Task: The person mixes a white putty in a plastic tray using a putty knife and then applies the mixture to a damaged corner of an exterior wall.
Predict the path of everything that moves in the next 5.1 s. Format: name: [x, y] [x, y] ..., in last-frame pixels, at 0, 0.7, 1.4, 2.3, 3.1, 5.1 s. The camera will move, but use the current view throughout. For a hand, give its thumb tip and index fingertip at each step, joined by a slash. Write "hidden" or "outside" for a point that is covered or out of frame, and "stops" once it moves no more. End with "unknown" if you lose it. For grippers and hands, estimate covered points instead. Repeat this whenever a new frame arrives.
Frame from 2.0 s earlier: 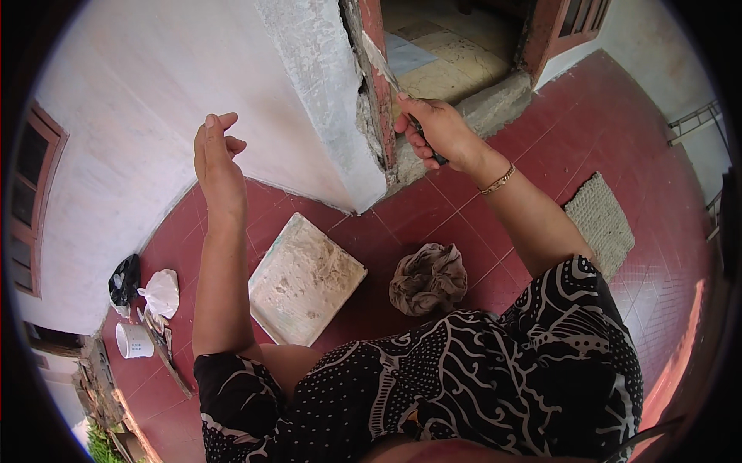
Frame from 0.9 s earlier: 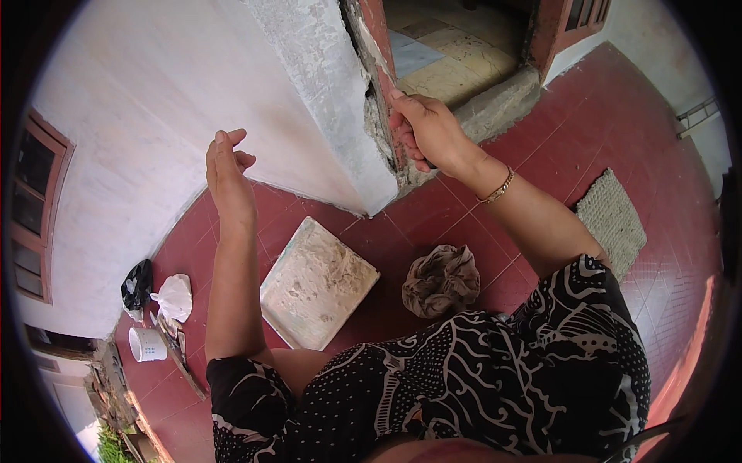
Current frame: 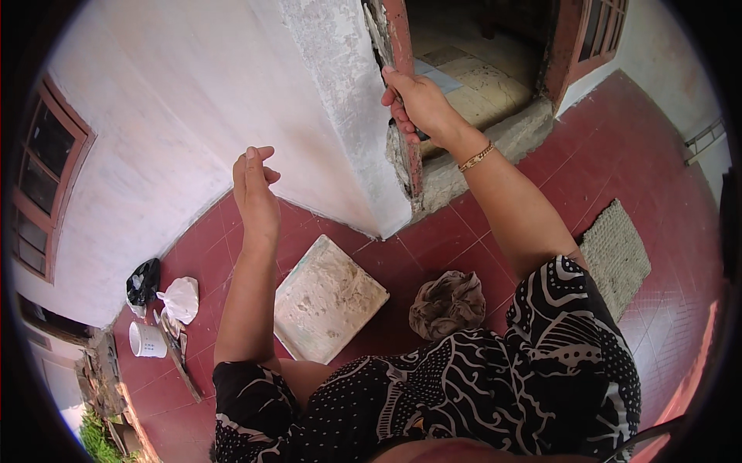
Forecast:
putty knife with black handle: [388, 64] [367, 55] [343, 49] [398, 173] [408, 172] [258, 300]
left hand: [247, 148]/[269, 147] [213, 161]/[240, 157] [176, 188]/[208, 180] [180, 212]/[216, 200] [204, 201]/[233, 192] [214, 310]/[219, 314]
right hand: [387, 72]/[392, 104] [366, 63]/[374, 98] [342, 56]/[351, 97] [404, 174]/[416, 205] [412, 178]/[421, 207] [260, 298]/[263, 297]

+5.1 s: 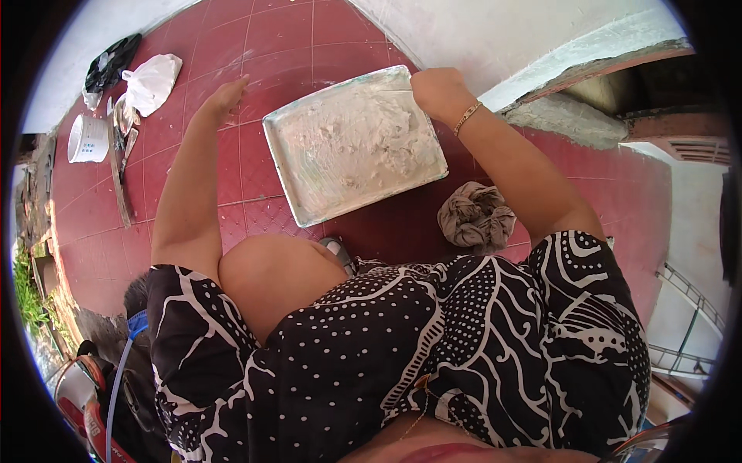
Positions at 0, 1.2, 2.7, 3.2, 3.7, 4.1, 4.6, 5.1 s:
putty knife with black handle: [410, 90] [414, 74] [425, 90] [430, 109] [429, 113] [423, 85] [440, 100] [451, 131]
white plastic tray of putty: [355, 146] [355, 146] [355, 146] [355, 146] [355, 146] [355, 146] [360, 129] [362, 129]
left hand: [252, 71]/[246, 87] [260, 71]/[253, 90] [265, 74]/[261, 104] [265, 63]/[266, 92] [276, 57]/[276, 86] [282, 61]/[277, 89] [295, 69]/[297, 98] [304, 84]/[306, 95]
right hand: [425, 88]/[426, 91] [425, 71]/[426, 75] [433, 92]/[436, 94] [435, 106]/[442, 113] [434, 115]/[441, 119] [433, 88]/[441, 92] [451, 100]/[458, 105] [466, 133]/[467, 135]

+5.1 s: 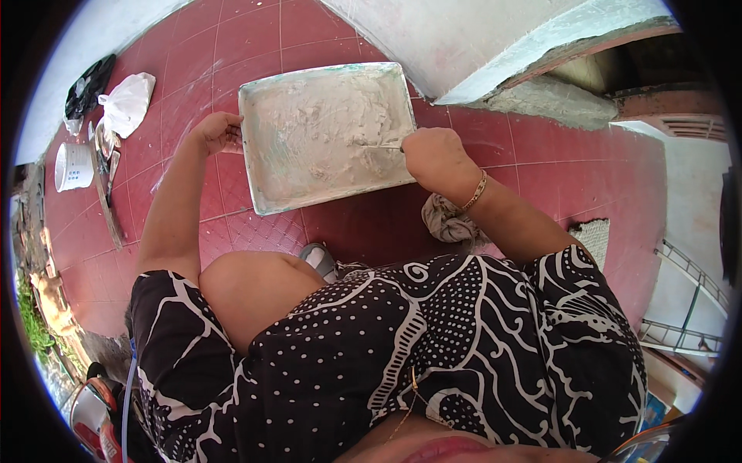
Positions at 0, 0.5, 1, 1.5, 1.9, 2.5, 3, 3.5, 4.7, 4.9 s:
putty knife with black handle: [397, 147] [450, 166] [461, 161] [470, 149] [482, 127] [538, 162] [682, 183] [685, 182] [658, 142] [660, 136]
white plastic tray of putty: [328, 137] [356, 132] [356, 133] [359, 132] [358, 126] [349, 131] stops
left hand: [243, 111]/[247, 123] [293, 96]/[294, 108] [302, 97]/[304, 108] [313, 95]/[315, 108] [318, 87]/[319, 99] [325, 98]/[323, 103] [369, 58]/[338, 51] [480, 56]/[445, 54] [400, 41]/[388, 51] [380, 42]/[365, 51]
right hand: [414, 148]/[417, 149] [466, 171]/[465, 171] [479, 164]/[477, 166] [483, 148]/[480, 150] [497, 135]/[494, 136] [551, 168]/[542, 172] [686, 200]/[679, 191] [687, 191]/[678, 191] [654, 151]/[646, 149] [657, 144]/[649, 143]

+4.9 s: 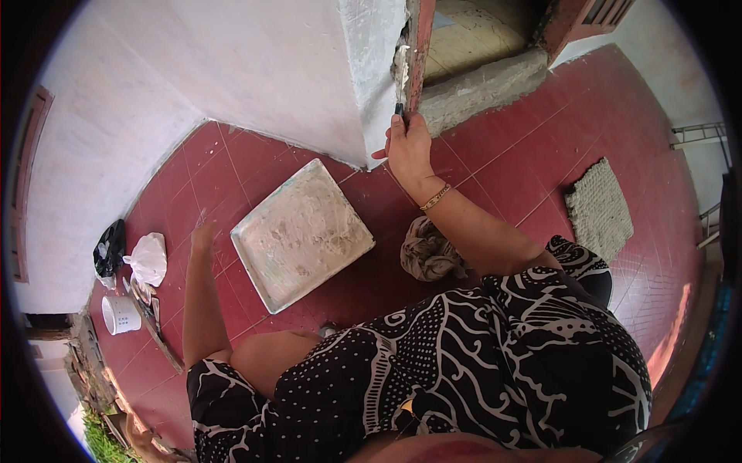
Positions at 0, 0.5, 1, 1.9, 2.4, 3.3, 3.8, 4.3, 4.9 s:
putty knife with black handle: [400, 98] [397, 90] [422, 101] [402, 93] [393, 120] [388, 105] [391, 140] [378, 99] [399, 140]
left hand: [215, 217]/[214, 224] [225, 211]/[223, 216] [239, 203]/[233, 207] [226, 209]/[221, 213] [218, 211]/[215, 214] [224, 214]/[222, 219] [222, 211]/[221, 216] [225, 208]/[224, 214] [231, 199]/[228, 203]
right hand: [397, 112]/[394, 118] [384, 102]/[379, 115] [414, 118]/[408, 129] [392, 110]/[390, 112] [385, 139]/[385, 141] [375, 120]/[374, 122] [380, 149]/[381, 157] [372, 112]/[372, 116] [393, 150]/[394, 159]

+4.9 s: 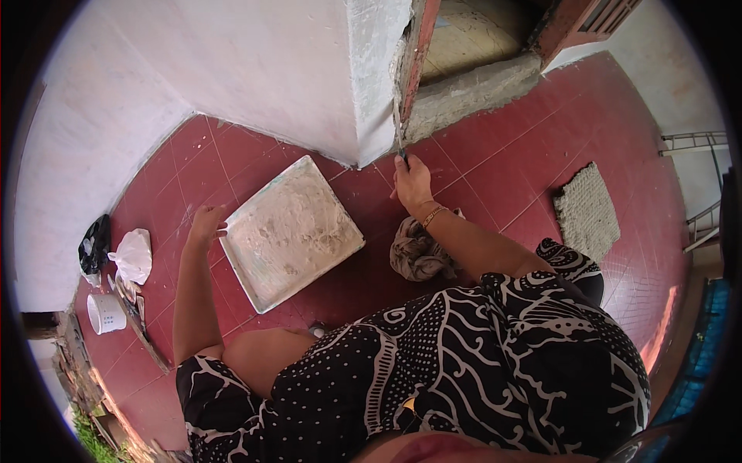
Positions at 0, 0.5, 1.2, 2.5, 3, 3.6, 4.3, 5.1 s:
putty knife with black handle: [401, 144] [391, 115] [394, 141] [428, 97] [408, 98] [409, 68] [396, 81] [396, 95]
left hand: [222, 201]/[218, 206] [225, 208]/[221, 214] [224, 196]/[219, 201] [211, 207]/[208, 211] [206, 212]/[204, 216] [209, 206]/[206, 210] [224, 194]/[220, 199] [218, 195]/[217, 198]
right hand: [395, 153]/[395, 162] [383, 128]/[385, 126] [386, 152]/[391, 154] [421, 106]/[417, 103] [412, 97]/[391, 103] [413, 54]/[397, 67] [389, 76]/[384, 91] [399, 93]/[384, 105]

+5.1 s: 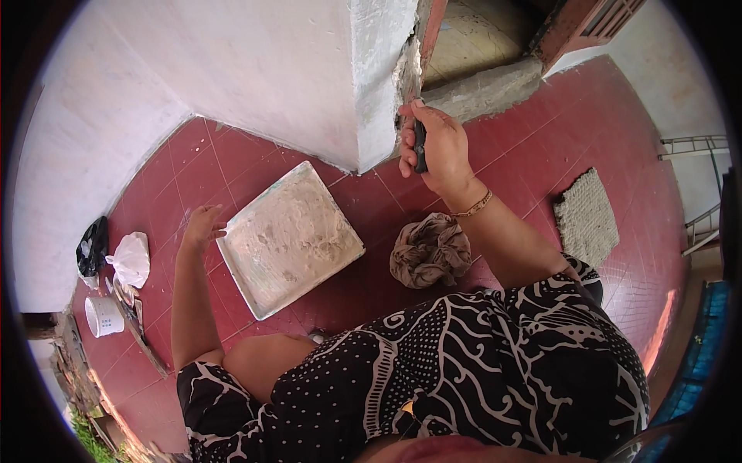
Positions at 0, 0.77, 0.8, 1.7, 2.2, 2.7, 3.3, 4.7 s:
putty knife with black handle: [415, 102] [413, 127] [413, 127] [428, 106] [428, 156] [423, 164] [429, 146] [254, 233]
left hand: [219, 201]/[218, 203] [228, 190]/[226, 195] [229, 191]/[226, 195] [227, 200]/[223, 204] [225, 202]/[223, 205] [227, 211]/[224, 213] [223, 205]/[220, 208] [182, 268]/[180, 272]
right hand: [419, 101]/[401, 113] [410, 120]/[398, 134] [411, 119]/[399, 133] [426, 106]/[416, 124] [422, 152]/[417, 167] [415, 162]/[414, 177] [423, 147]/[419, 159] [259, 230]/[264, 228]

